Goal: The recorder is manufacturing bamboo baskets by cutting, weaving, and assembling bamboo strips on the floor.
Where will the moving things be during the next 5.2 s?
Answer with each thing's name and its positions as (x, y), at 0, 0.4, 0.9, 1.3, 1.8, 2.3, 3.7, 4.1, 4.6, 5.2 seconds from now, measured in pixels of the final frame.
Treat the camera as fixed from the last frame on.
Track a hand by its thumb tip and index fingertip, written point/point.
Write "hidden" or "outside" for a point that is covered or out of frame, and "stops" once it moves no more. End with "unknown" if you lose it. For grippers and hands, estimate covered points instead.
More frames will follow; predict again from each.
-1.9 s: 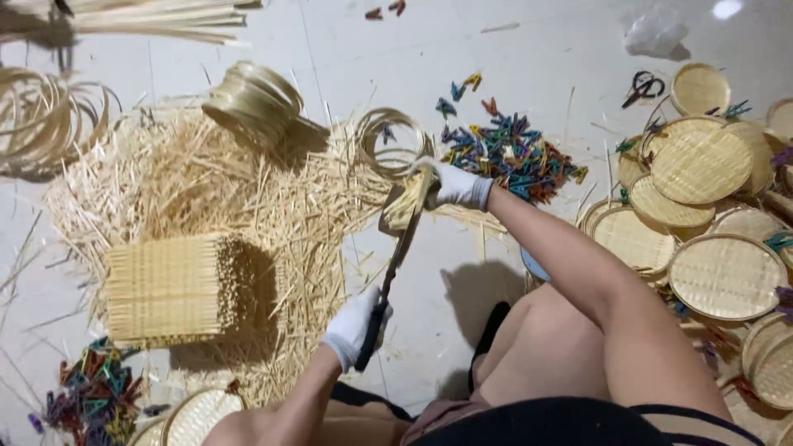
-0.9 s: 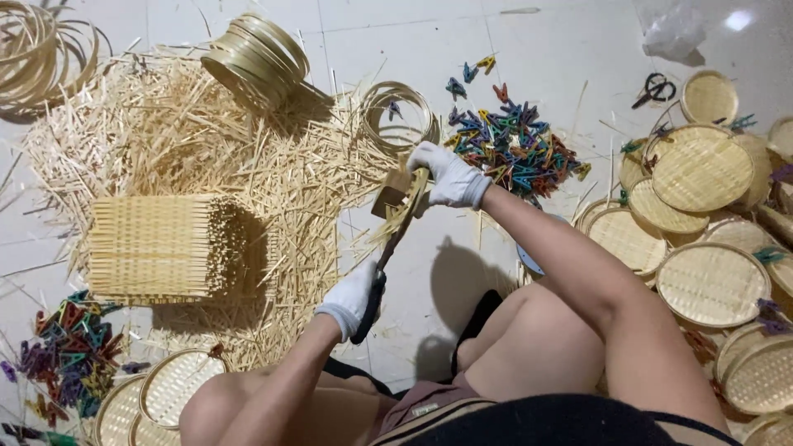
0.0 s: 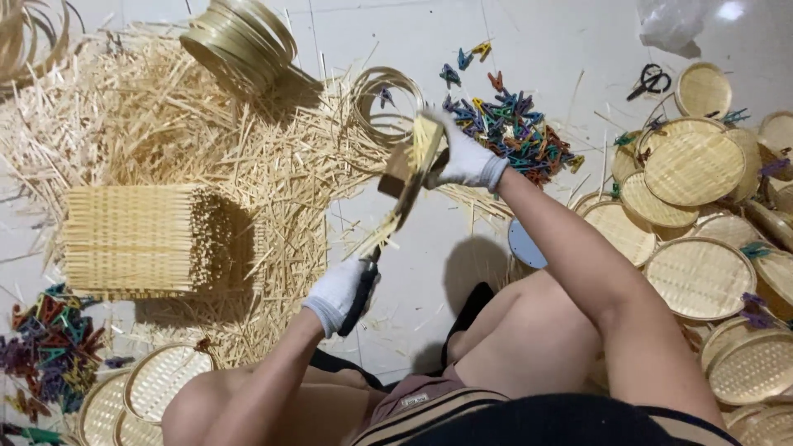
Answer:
round woven bamboo tray: (424, 155) (426, 164) (423, 162) (412, 172) (428, 165) (418, 173) (423, 167) (423, 167) (414, 171) (412, 173)
left hand: (371, 278)/(369, 273) (374, 271)/(368, 251) (376, 276)/(375, 264) (376, 274)/(369, 260) (369, 263)/(378, 284) (372, 268)/(363, 263) (365, 273)/(356, 269) (366, 277)/(363, 274) (360, 249)/(374, 277) (369, 271)/(357, 269)
right hand: (424, 191)/(423, 111) (425, 192)/(424, 139) (421, 194)/(422, 137) (415, 201)/(412, 148) (433, 192)/(429, 148) (418, 206)/(419, 151) (423, 182)/(428, 146) (426, 187)/(427, 148) (412, 192)/(420, 139) (409, 185)/(416, 141)

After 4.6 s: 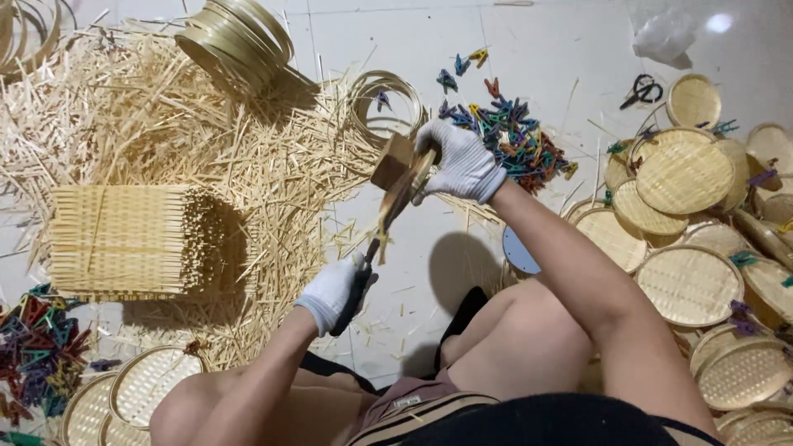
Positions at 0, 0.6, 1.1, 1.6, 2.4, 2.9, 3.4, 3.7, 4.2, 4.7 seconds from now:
large black scissors: (373, 249) (370, 247) (367, 249) (322, 245) (300, 264) (288, 275) stops
wooden disc mold with block handle: (396, 168) (395, 169) (389, 176) (394, 177) (358, 208) (327, 207) (385, 219) (401, 234) (398, 253) (401, 259)
round woven bamboo tray: (415, 177) (413, 179) (404, 189) (403, 192) (378, 219) hidden hidden hidden hidden hidden
left hand: (360, 255)/(374, 284) (369, 277)/(356, 275) (357, 271)/(349, 264) (335, 260)/(324, 269) (334, 210)/(365, 217) (271, 180)/(277, 173) (367, 185)/(360, 175) (378, 207)/(378, 204) (383, 221)/(385, 223) (388, 220)/(389, 229)
right hand: (413, 198)/(421, 145) (410, 191)/(418, 147) (402, 203)/(409, 150) (405, 202)/(409, 147) (399, 246)/(394, 227) (453, 245)/(439, 199) (414, 172)/(406, 169) (417, 202)/(414, 200) (412, 218)/(411, 221) (414, 223)/(415, 230)

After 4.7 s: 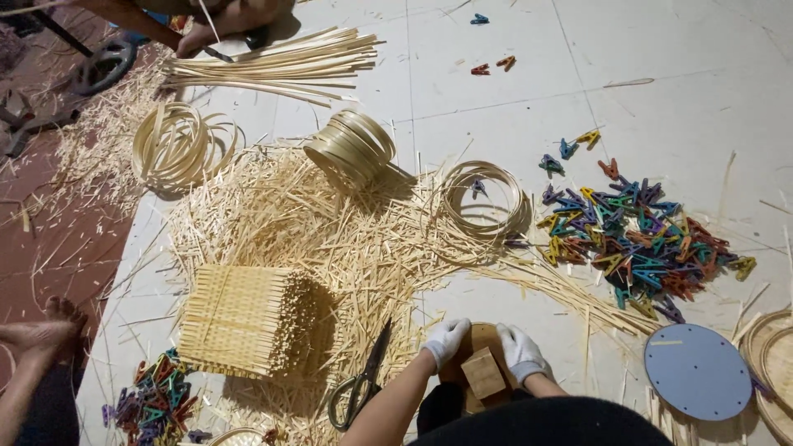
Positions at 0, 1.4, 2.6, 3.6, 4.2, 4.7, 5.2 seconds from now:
wooden disc mold with block handle: (483, 367) (472, 377) (462, 372) (362, 322) stops
round woven bamboo tray: hidden hidden hidden (458, 373) (458, 376) (462, 357) (457, 385)
left hand: (468, 321)/(472, 330) (474, 408)/(498, 360) (475, 379)/(478, 360) (427, 347)/(426, 345) (425, 357)/(422, 355) (422, 360)/(421, 361) (432, 361)/(439, 353)
right hand: (499, 326)/(503, 334) (496, 349)/(495, 349) (497, 349)/(495, 348) (485, 344)/(483, 342) (464, 335)/(468, 338) (499, 346)/(504, 344) (480, 343)/(484, 342)

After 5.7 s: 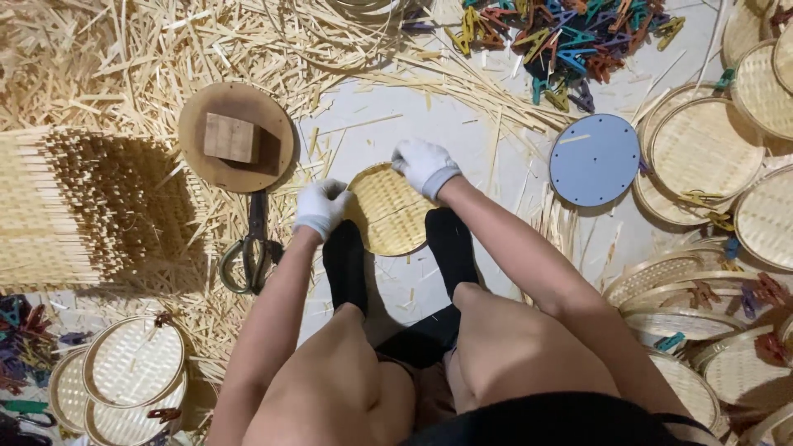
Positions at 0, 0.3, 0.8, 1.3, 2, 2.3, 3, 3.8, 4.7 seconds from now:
round woven bamboo tray: (388, 209) (389, 199) (388, 207) (400, 191) (396, 208) (395, 203) (406, 209) (392, 216) (394, 213)
left hand: (351, 195)/(347, 191) (348, 187)/(343, 179) (348, 182)/(346, 178) (350, 181)/(345, 173) (352, 188)/(352, 184) (351, 185)/(351, 180) (369, 191)/(361, 188) (350, 199)/(344, 196) (355, 204)/(352, 188)
right hand: (393, 165)/(398, 161) (417, 158)/(410, 148) (396, 156)/(397, 153) (430, 149)/(429, 144) (418, 166)/(420, 161) (426, 173)/(428, 155) (561, 278)/(565, 276) (421, 167)/(408, 158) (402, 172)/(398, 167)

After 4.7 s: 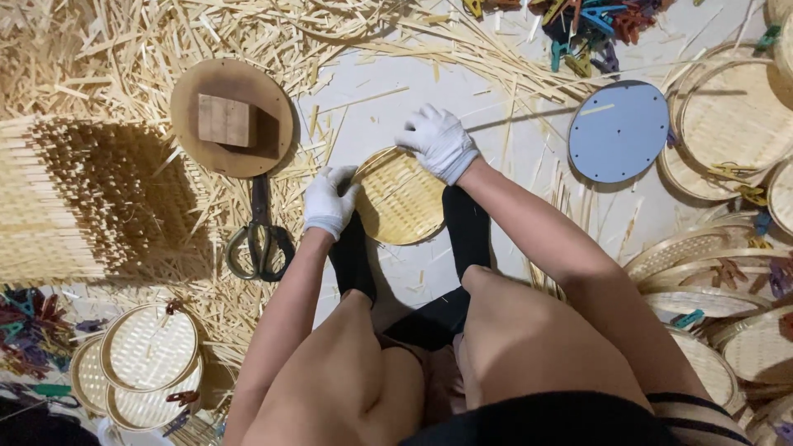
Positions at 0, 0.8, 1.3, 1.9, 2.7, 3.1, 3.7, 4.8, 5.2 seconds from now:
long thin bamboo strip: (545, 113) (534, 159) (523, 222) (507, 207) (506, 198) (506, 192) (451, 72) (399, 145) (399, 143)
blue plastic clip: hidden hidden hidden (554, 49) (438, 119) (391, 147) (368, 202) (371, 231) (373, 230)
left hand: (357, 186)/(354, 170) (366, 164)/(360, 162) (376, 166)/(378, 157) (373, 162)/(373, 156) (368, 164)/(371, 147) (365, 164)/(367, 156) (370, 172)/(356, 167) (371, 161)/(365, 155) (366, 165)/(370, 149)
right hand: (406, 152)/(402, 146) (408, 155)/(412, 147) (418, 150)/(423, 146) (551, 67)/(578, 37) (389, 141)/(391, 140) (422, 173)/(429, 143) (380, 138)/(384, 136) (418, 155)/(414, 143) (424, 147)/(419, 139)

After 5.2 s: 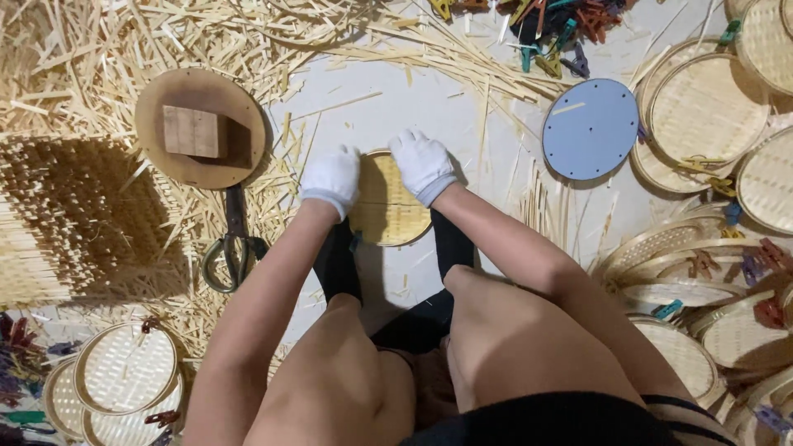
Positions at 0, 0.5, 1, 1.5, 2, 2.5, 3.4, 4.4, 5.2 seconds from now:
long thin bamboo strip: (378, 151) (351, 158) (355, 156) (341, 196) (366, 245) (371, 246) (387, 255) stops
blue plastic clip: (356, 239) (412, 241) (415, 244) (431, 211) hidden hidden hidden hidden (410, 168)
left hand: (346, 175)/(350, 159) (344, 187)/(332, 185) (340, 192)/(343, 160) (341, 161)/(345, 138) (341, 209)/(335, 166) (331, 194)/(336, 155) (344, 194)/(339, 192) (358, 169)/(343, 177) (349, 181)/(349, 171)
right hand: (404, 155)/(398, 147) (395, 137)/(398, 115) (400, 155)/(400, 148) (387, 135)/(402, 124) (390, 160)/(392, 150) (393, 153)/(386, 145) (378, 161)/(383, 152) (382, 163)/(380, 160) (402, 183)/(415, 153)

